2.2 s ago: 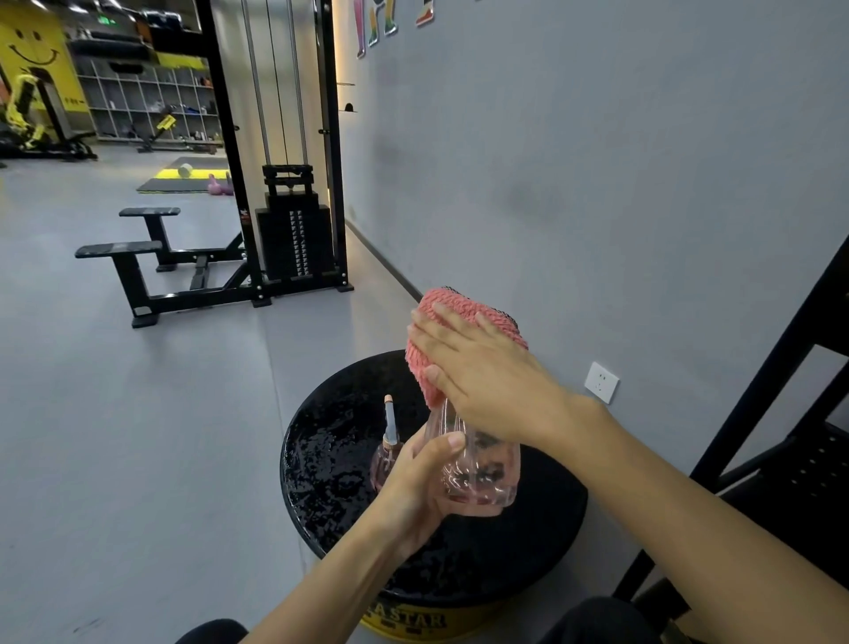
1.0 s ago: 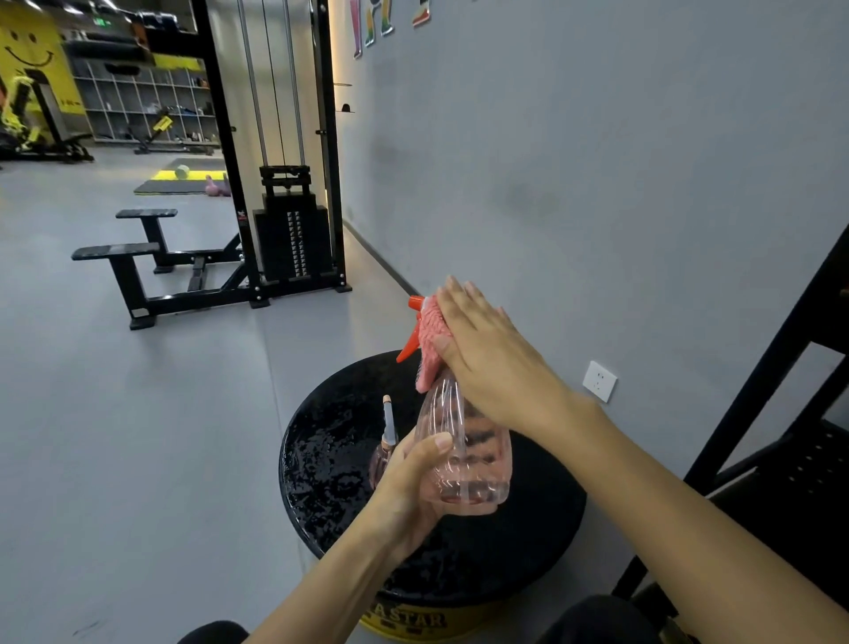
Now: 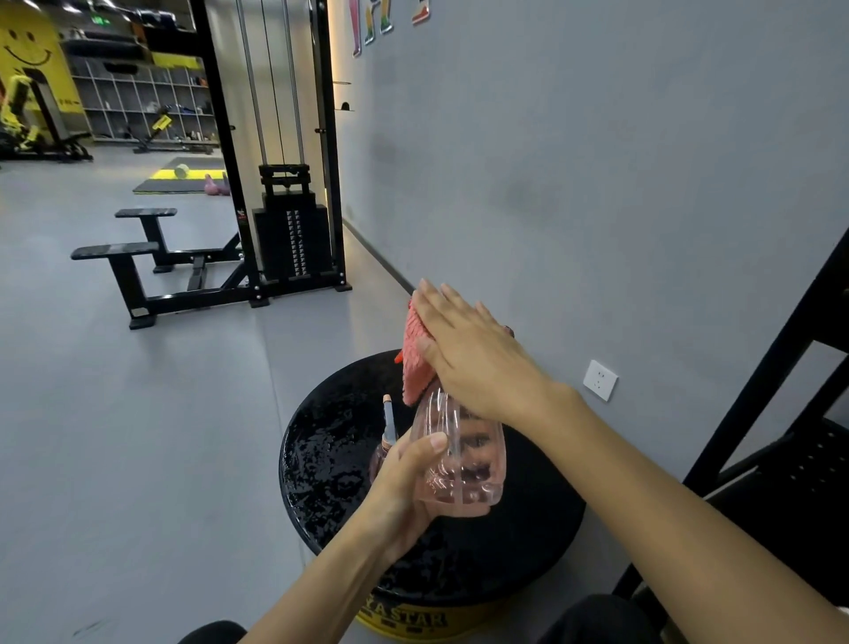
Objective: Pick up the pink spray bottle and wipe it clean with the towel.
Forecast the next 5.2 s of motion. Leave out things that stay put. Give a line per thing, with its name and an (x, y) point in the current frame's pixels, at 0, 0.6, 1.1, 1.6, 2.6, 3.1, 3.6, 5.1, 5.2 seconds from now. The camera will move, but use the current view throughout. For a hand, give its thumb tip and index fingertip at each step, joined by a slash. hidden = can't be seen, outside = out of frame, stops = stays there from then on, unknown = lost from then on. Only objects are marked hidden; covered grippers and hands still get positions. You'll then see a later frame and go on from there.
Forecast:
pink spray bottle with white and red trigger: (458, 438) (430, 422) (429, 426) (431, 434) (428, 430) (421, 403) (423, 402) (448, 421) (435, 421)
pink towel with checkered trim: (423, 348) (424, 364) (420, 384) (426, 389) (425, 393) (421, 405) (420, 404) (447, 368) (434, 393)
left hand: (465, 439)/(485, 419) (431, 407)/(463, 390) (436, 406)/(469, 386) (450, 413)/(474, 394) (428, 434)/(469, 414) (423, 414)/(460, 405) (402, 393)/(452, 392) (466, 452)/(484, 419) (458, 458)/(468, 417)
right hand: (420, 332)/(416, 285) (424, 387)/(411, 331) (432, 381)/(432, 321) (445, 390)/(450, 327) (443, 392)/(443, 334) (435, 416)/(436, 350) (432, 419)/(435, 352) (465, 370)/(462, 313) (452, 403)/(450, 335)

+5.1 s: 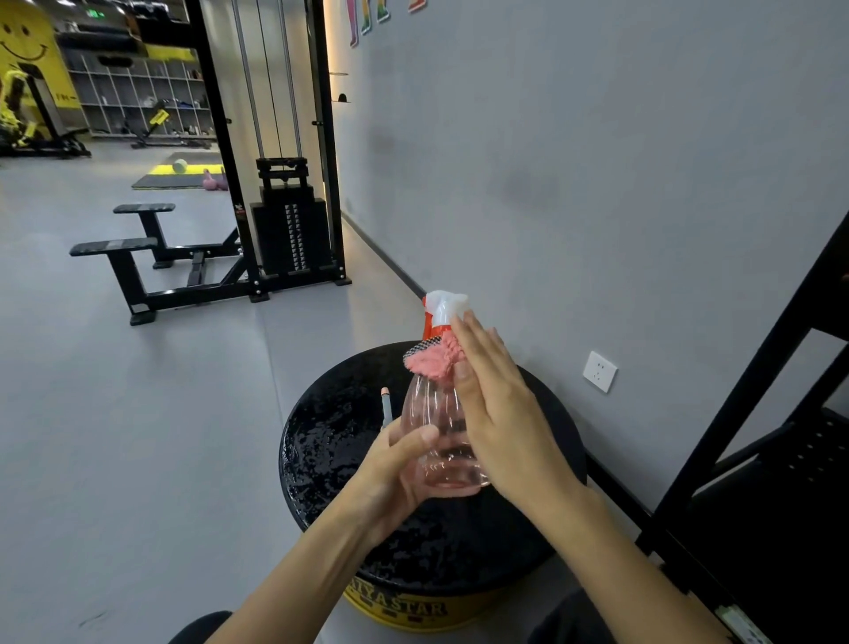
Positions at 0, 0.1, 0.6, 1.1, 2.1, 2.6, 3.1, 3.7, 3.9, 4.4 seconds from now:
pink spray bottle with white and red trigger: (440, 412) (427, 412) (437, 416) (438, 414) (432, 419) (428, 429) (420, 431) (386, 403) (377, 413) (354, 445)
pink towel with checkered trim: (439, 359) (426, 384) (433, 369) (434, 367) (431, 364) (418, 393) (413, 403) (410, 435) (410, 465) (414, 483)
left hand: (457, 442)/(478, 410) (449, 448)/(462, 408) (454, 445)/(479, 423) (441, 424)/(476, 416) (432, 419)/(471, 416) (419, 408)/(461, 415) (418, 426)/(445, 423) (407, 448)/(405, 409) (401, 456)/(389, 415) (369, 481)/(348, 442)
right hand: (457, 360)/(454, 303) (444, 393)/(442, 325) (449, 371)/(450, 308) (448, 367)/(451, 307) (445, 359)/(444, 303) (434, 393)/(430, 329) (423, 411)/(420, 347) (427, 443)/(422, 397) (419, 457)/(416, 414) (417, 455)/(411, 434)

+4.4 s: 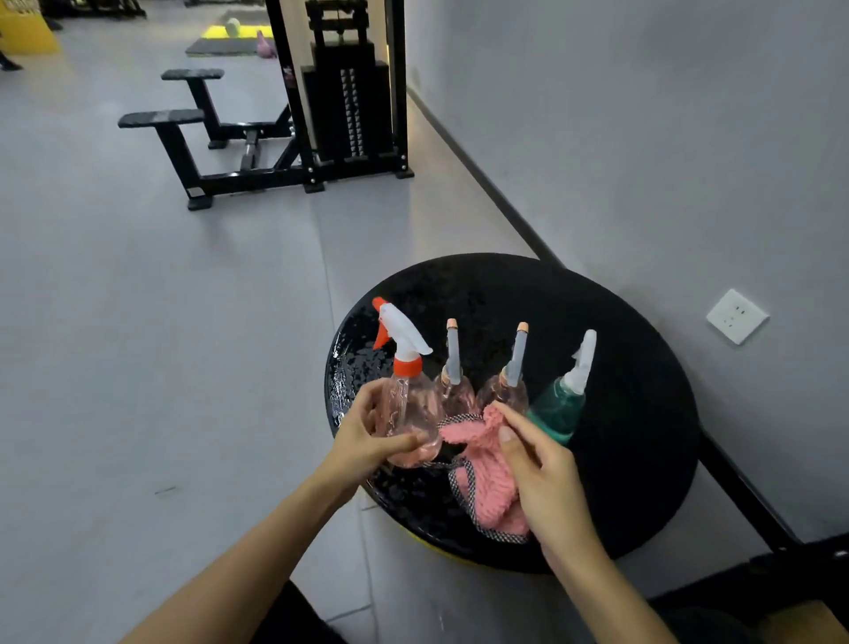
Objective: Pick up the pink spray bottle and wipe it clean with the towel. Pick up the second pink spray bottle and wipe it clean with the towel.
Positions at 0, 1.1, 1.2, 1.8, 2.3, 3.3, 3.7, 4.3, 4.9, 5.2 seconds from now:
pink spray bottle with white and red trigger: (409, 394) (381, 385) stops
pink spray bottle with gray and peach trigger: (454, 385) (454, 385) (454, 385) (454, 385) (489, 379) (522, 378) (654, 344) hidden hidden hidden
pink towel with checkered trim: (488, 467) (490, 448) (491, 448) (513, 451) (518, 447) (549, 437) (598, 392) (627, 303) (611, 342) (620, 359)
left hand: (426, 445)/(401, 387) (395, 422)/(360, 380) (383, 417)/(354, 395) (462, 436)/(427, 374) (464, 433)/(435, 384) (477, 447)/(458, 402) (501, 390)/(479, 362) (486, 321)/(604, 337) (536, 346)/(692, 335) (546, 370)/(680, 345)
right hand: (496, 430)/(489, 399) (500, 412)/(485, 402) (502, 414)/(486, 403) (518, 430)/(513, 402) (530, 419)/(516, 403) (567, 415)/(547, 395) (622, 364)/(607, 336) (636, 367)/(650, 219) (627, 411)/(647, 186) (626, 417)/(655, 218)

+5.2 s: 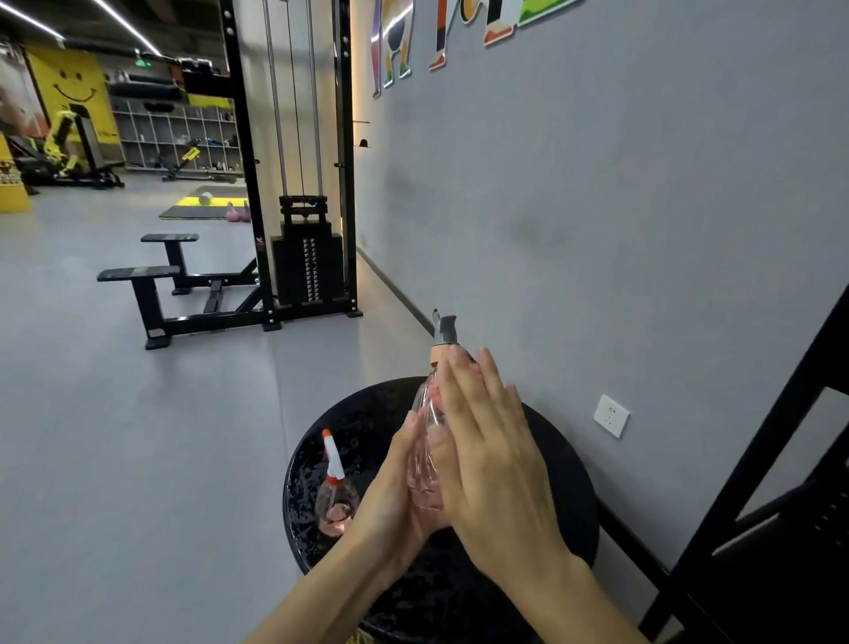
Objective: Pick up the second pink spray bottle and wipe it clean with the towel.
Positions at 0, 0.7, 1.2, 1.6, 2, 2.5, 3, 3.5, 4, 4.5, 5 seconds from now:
pink spray bottle with gray and peach trigger: (430, 425) (437, 419) (437, 421) (428, 400) (428, 412) (427, 417) (424, 420) (422, 418) (420, 404) (415, 409) (421, 419)
pink towel with checkered trim: (438, 398) (450, 381) (443, 376) (462, 381) (438, 400) (432, 380) (434, 378) (429, 394) (454, 397) (420, 403) (433, 389)
left hand: (423, 413)/(472, 399) (428, 409)/(475, 400) (424, 402)/(467, 390) (417, 389)/(458, 385) (416, 400)/(463, 393) (415, 405)/(456, 392) (419, 407)/(461, 401) (420, 398)/(447, 403) (404, 400)/(448, 403) (400, 405)/(443, 399) (411, 409)/(457, 408)
right hand: (439, 416)/(445, 352) (443, 399)/(461, 338) (447, 392)/(448, 334) (430, 448)/(440, 378) (433, 428)/(446, 361) (427, 398)/(437, 339) (428, 388)/(443, 328) (424, 418)/(440, 353) (406, 468)/(423, 392) (415, 432)/(428, 363) (426, 406)/(439, 343)

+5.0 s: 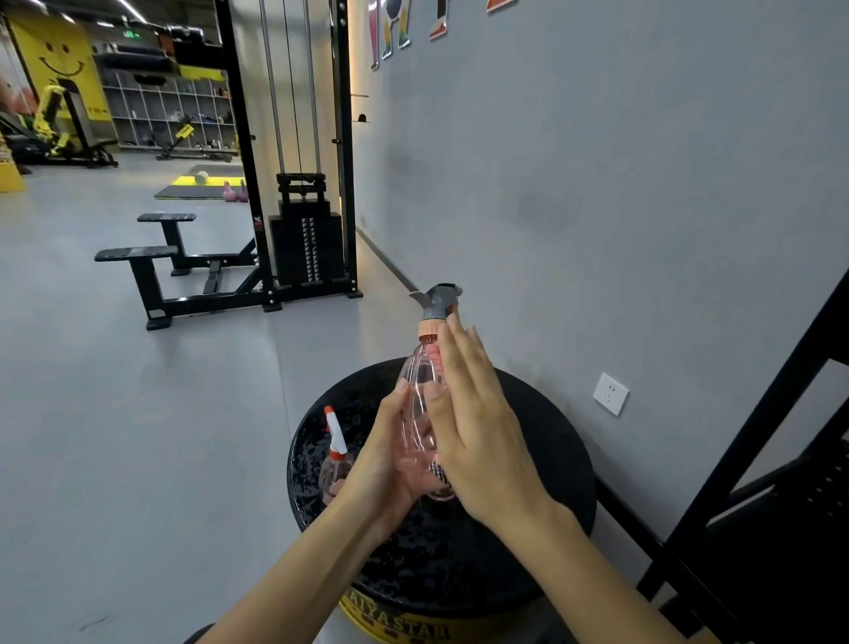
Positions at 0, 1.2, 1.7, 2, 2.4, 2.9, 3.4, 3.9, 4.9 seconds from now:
pink spray bottle with gray and peach trigger: (423, 390) (418, 398) (424, 404) (422, 396) (422, 384) (432, 395) (433, 393) (424, 390) (446, 423)
pink towel with checkered trim: (435, 361) (427, 379) (435, 358) (432, 407) (434, 364) (447, 363) (450, 366) (439, 387) (433, 344)
left hand: (413, 381)/(459, 381) (407, 383)/(451, 381) (407, 383)/(459, 388) (415, 385)/(458, 390) (410, 376)/(457, 380) (420, 388)/(468, 396) (440, 388)/(463, 395) (426, 396)/(460, 397) (436, 409)/(460, 406)
right hand: (428, 377)/(441, 315) (417, 401)/(435, 334) (430, 366)/(441, 312) (419, 427)/(439, 354) (423, 384)/(441, 319) (441, 373)/(448, 321) (446, 375)/(454, 323) (437, 396)/(441, 338) (419, 358)/(426, 304)

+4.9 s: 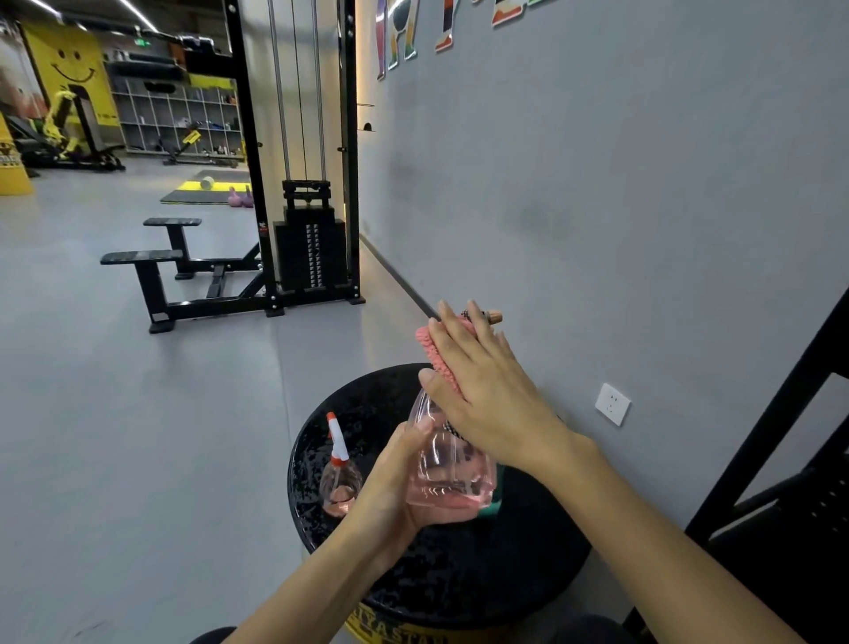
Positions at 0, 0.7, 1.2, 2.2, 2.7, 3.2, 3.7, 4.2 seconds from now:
pink spray bottle with gray and peach trigger: (450, 432) (469, 432) (461, 429) (471, 437) (458, 434) (467, 441) (462, 445) (458, 442)
pink towel with checkered trim: (438, 352) (454, 331) (445, 330) (474, 332) (451, 343) (448, 343) (431, 360) (427, 361)
left hand: (440, 417)/(463, 415) (460, 430)/(481, 428) (454, 428)/(477, 420) (471, 438)/(489, 426) (459, 428)/(479, 417) (468, 435)/(485, 419) (454, 431)/(483, 423) (448, 424)/(475, 416)
right hand: (424, 366)/(431, 312) (447, 328)/(456, 284) (450, 346)/(441, 301) (466, 334)/(485, 287) (446, 358)/(458, 305) (436, 355)/(449, 304) (418, 378)/(424, 326) (419, 382)/(419, 327)

